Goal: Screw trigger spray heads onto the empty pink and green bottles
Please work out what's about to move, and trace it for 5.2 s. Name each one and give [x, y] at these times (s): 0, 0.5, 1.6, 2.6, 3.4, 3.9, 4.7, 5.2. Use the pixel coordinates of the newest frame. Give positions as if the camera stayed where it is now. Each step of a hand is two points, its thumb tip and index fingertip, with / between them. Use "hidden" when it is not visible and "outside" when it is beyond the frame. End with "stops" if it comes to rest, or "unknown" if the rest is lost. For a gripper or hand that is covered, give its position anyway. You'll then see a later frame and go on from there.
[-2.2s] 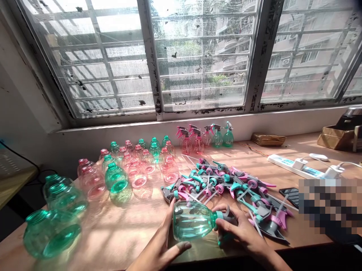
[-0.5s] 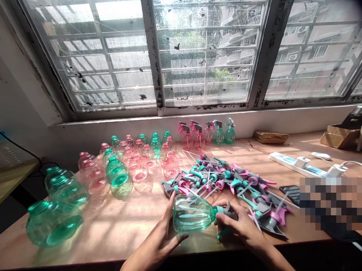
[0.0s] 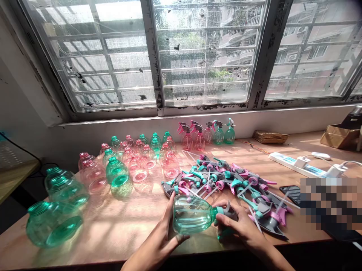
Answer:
left hand: [183, 233]/[173, 195] [185, 237]/[173, 195] [185, 236]/[174, 196] [185, 235]/[172, 193] [186, 241]/[173, 193] [185, 239]/[174, 193] [184, 237]/[175, 196] [186, 235]/[175, 193]

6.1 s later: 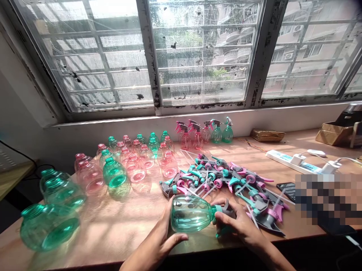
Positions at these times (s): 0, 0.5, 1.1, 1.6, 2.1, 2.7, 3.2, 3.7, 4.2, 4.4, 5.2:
left hand: [183, 232]/[176, 197] [182, 233]/[172, 194] [185, 235]/[174, 194] [183, 231]/[180, 196] [179, 225]/[177, 195] [186, 241]/[176, 194] [180, 228]/[172, 192] [182, 233]/[172, 195] stops
right hand: [214, 213]/[212, 208] [215, 212]/[213, 208] [216, 212]/[214, 209] [214, 215]/[212, 208] [214, 220]/[213, 208] [215, 212]/[215, 207] [216, 211]/[215, 205] [214, 216]/[213, 208] [214, 216]/[213, 209] [215, 215]/[214, 208] [216, 213]/[214, 207]

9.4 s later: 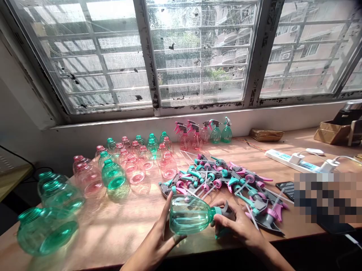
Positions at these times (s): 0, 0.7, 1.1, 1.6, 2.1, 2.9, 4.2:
left hand: [181, 233]/[170, 194] [182, 238]/[170, 196] [180, 236]/[173, 197] [180, 236]/[172, 198] [180, 234]/[172, 197] [178, 234]/[172, 197] [183, 245]/[178, 200]
right hand: [214, 216]/[213, 209] [215, 214]/[213, 209] [215, 214]/[213, 208] [214, 214]/[213, 209] [214, 214]/[213, 209] [217, 210]/[217, 218] [216, 209]/[218, 220]

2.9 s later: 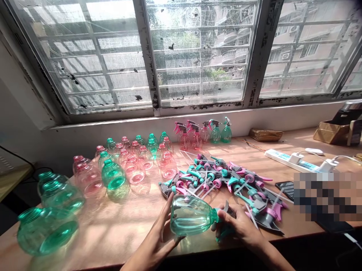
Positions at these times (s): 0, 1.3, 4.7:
translucent green bottle: [190, 215] [190, 219] [210, 141]
teal and grey trigger spray head: [226, 218] [227, 215] [209, 126]
left hand: [178, 234]/[172, 197] [183, 245]/[178, 200] [159, 206]/[160, 193]
right hand: [216, 210]/[216, 218] [216, 209]/[218, 219] [218, 153]/[219, 146]

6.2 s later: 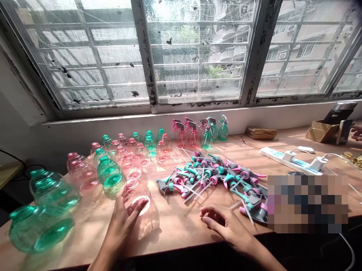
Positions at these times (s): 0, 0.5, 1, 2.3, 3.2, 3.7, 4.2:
translucent pink bottle: [136, 198] [140, 180] stops
translucent green bottle: [41, 229] [41, 229] [138, 209] [168, 207] [168, 206] [170, 208] [170, 213]
teal and grey trigger spray head: hidden hidden hidden [274, 235] [260, 231] [258, 228] [202, 196]
left hand: [141, 196]/[130, 181] [97, 199]/[70, 186] [146, 207]/[135, 193] [165, 217]/[160, 195] [166, 218]/[159, 194] [169, 222]/[163, 195] [169, 225]/[165, 195]
right hand: [202, 217]/[200, 217] [204, 218]/[202, 217] [204, 217]/[202, 217] outside/[278, 209] [283, 263]/[254, 205] [273, 256]/[245, 208] [207, 204]/[191, 184]

